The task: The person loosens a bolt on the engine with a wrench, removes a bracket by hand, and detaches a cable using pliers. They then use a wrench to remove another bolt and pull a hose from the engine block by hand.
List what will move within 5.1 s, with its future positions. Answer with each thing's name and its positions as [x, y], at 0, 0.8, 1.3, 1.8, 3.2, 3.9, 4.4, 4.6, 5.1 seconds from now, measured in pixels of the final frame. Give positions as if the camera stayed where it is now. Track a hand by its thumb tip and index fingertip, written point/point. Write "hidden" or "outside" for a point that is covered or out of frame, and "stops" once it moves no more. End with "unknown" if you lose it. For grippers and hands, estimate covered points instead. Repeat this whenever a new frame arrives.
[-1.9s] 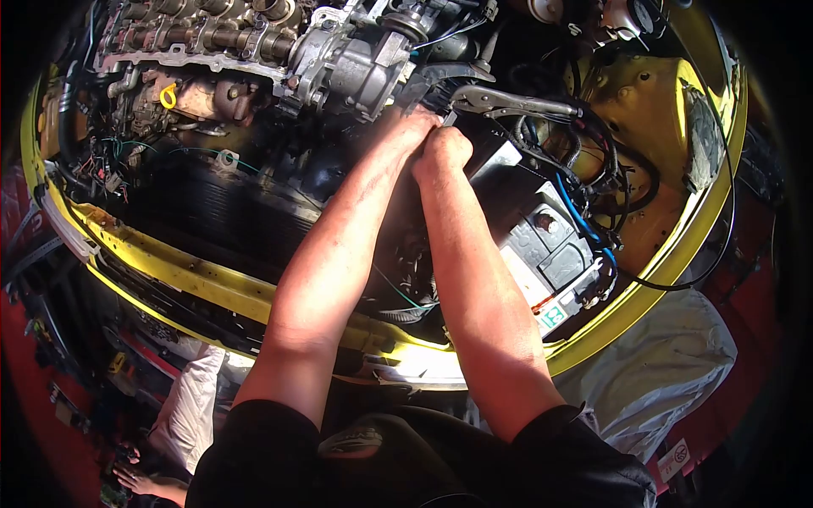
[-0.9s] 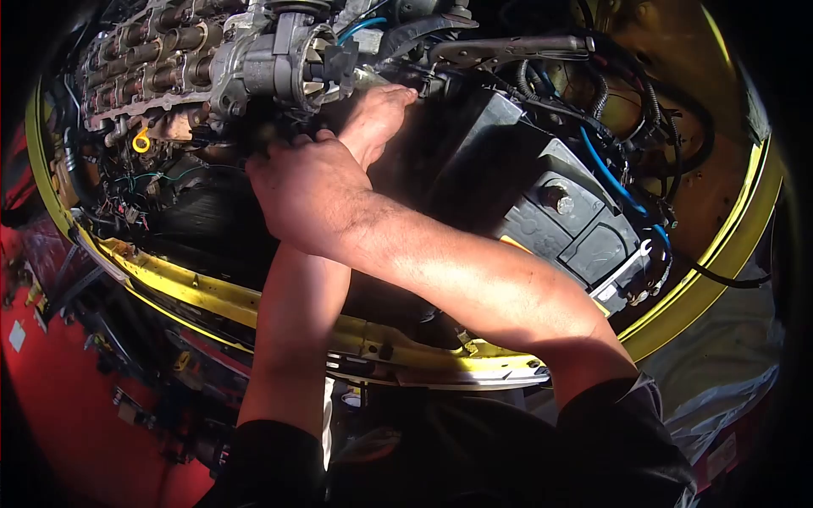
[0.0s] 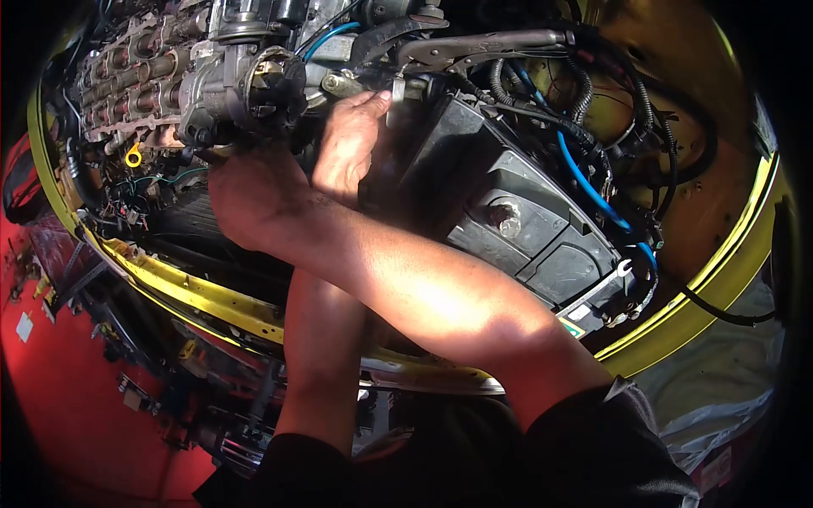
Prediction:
left hand: [389, 96]/[393, 101] [390, 90]/[395, 101] [387, 95]/[388, 105] [398, 93]/[385, 96] [381, 91]/[384, 100] [379, 83]/[394, 93] stops

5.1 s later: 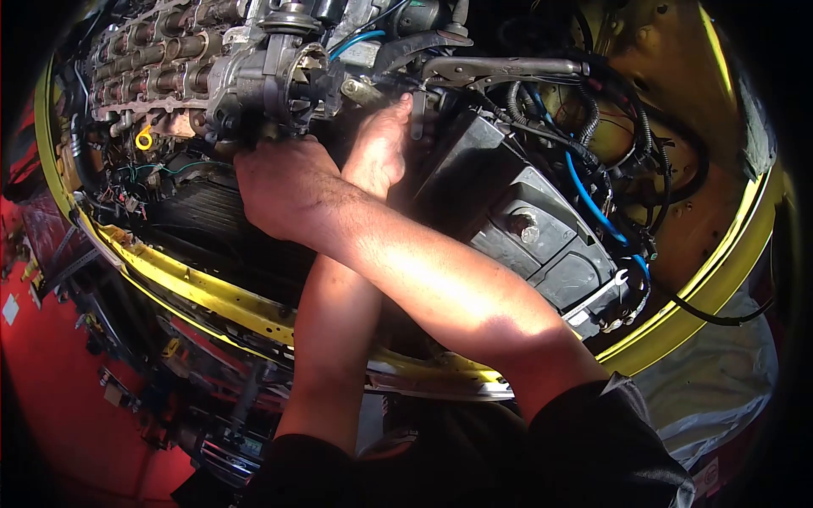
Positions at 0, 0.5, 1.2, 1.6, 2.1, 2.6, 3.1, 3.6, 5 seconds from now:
metal locking pliers: [498, 70] [498, 70] [498, 70] [498, 70] [498, 70] [498, 70] [490, 73] [502, 89] [505, 86]
left hand: [405, 93]/[420, 101] [415, 98]/[415, 110] [416, 130]/[408, 99] [385, 250]/[371, 228] [368, 313]/[362, 302] [371, 319]/[367, 308] [365, 318]/[363, 307] stops
right hand: [262, 188]/[260, 179] [260, 189]/[257, 178] [262, 190]/[258, 178] [260, 186]/[252, 172] [261, 189]/[251, 172] [292, 311]/[295, 278] [553, 88]/[539, 74] [558, 106]/[561, 100] [523, 109]/[507, 75]

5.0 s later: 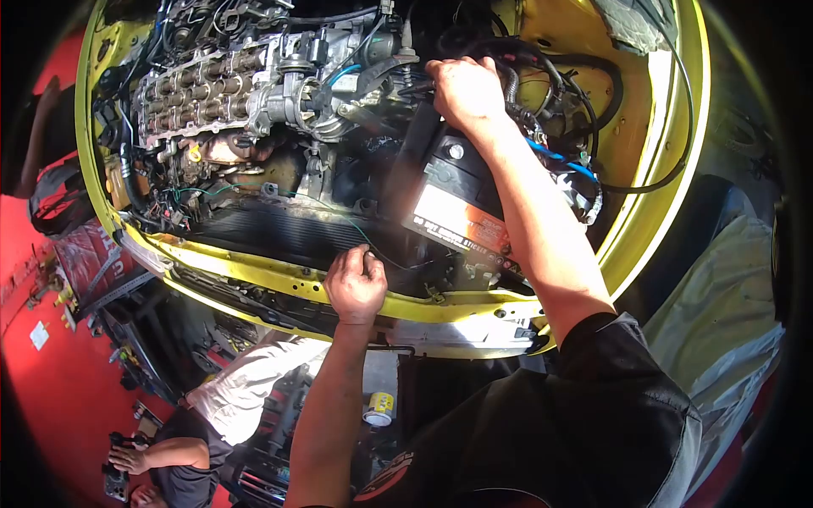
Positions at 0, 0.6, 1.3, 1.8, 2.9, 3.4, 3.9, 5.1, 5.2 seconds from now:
metal locking pliers: [438, 79] [398, 80] [398, 103] [389, 111] [381, 103] hidden hidden [351, 73] [353, 78]
left hand: [368, 255]/[366, 247] [399, 60]/[412, 66] [405, 100]/[407, 98] [396, 93]/[397, 100] [373, 113]/[384, 135] unknown
right hand: [445, 87]/[431, 70] [422, 92]/[405, 60] [408, 101]/[410, 67] [403, 123]/[416, 86] [441, 16]/[429, 26] unknown

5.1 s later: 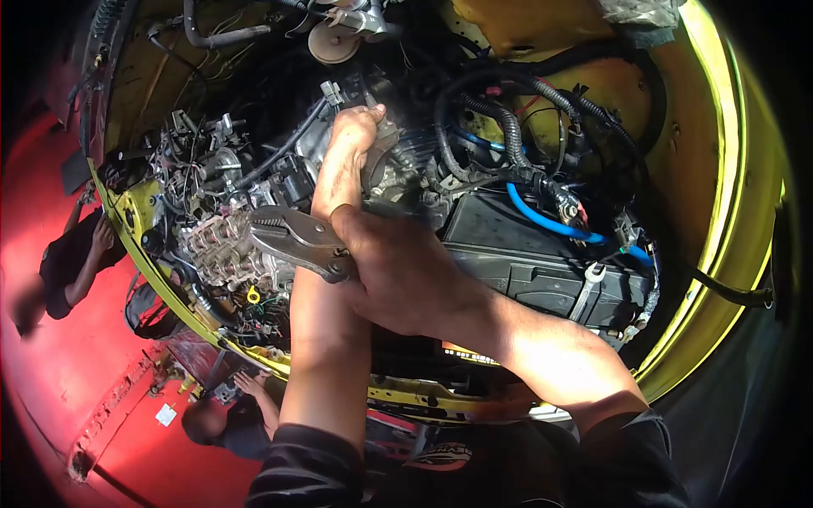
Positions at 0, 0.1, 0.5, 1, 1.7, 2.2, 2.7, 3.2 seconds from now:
metal locking pliers: [311, 248] [314, 249] [322, 246] [328, 239] [328, 231] [333, 218] [337, 186] [308, 263]
black cable with metal end bracket: [379, 133] [373, 126] [373, 118] [373, 101] [367, 101] [403, 115] [348, 147] [543, 117]
left hand: [376, 106]/[381, 112] [377, 106]/[384, 110] [375, 101]/[379, 108] [362, 72]/[372, 82] [355, 69]/[358, 72] [371, 75]/[381, 73] [346, 107]/[353, 95] [504, 107]/[486, 83]
right hand: [343, 274]/[342, 234] [343, 277]/[341, 232] [345, 276]/[342, 227] [350, 263]/[345, 218] [348, 256]/[349, 209] [349, 249]/[355, 209] [331, 229]/[343, 222] [304, 310]/[333, 310]

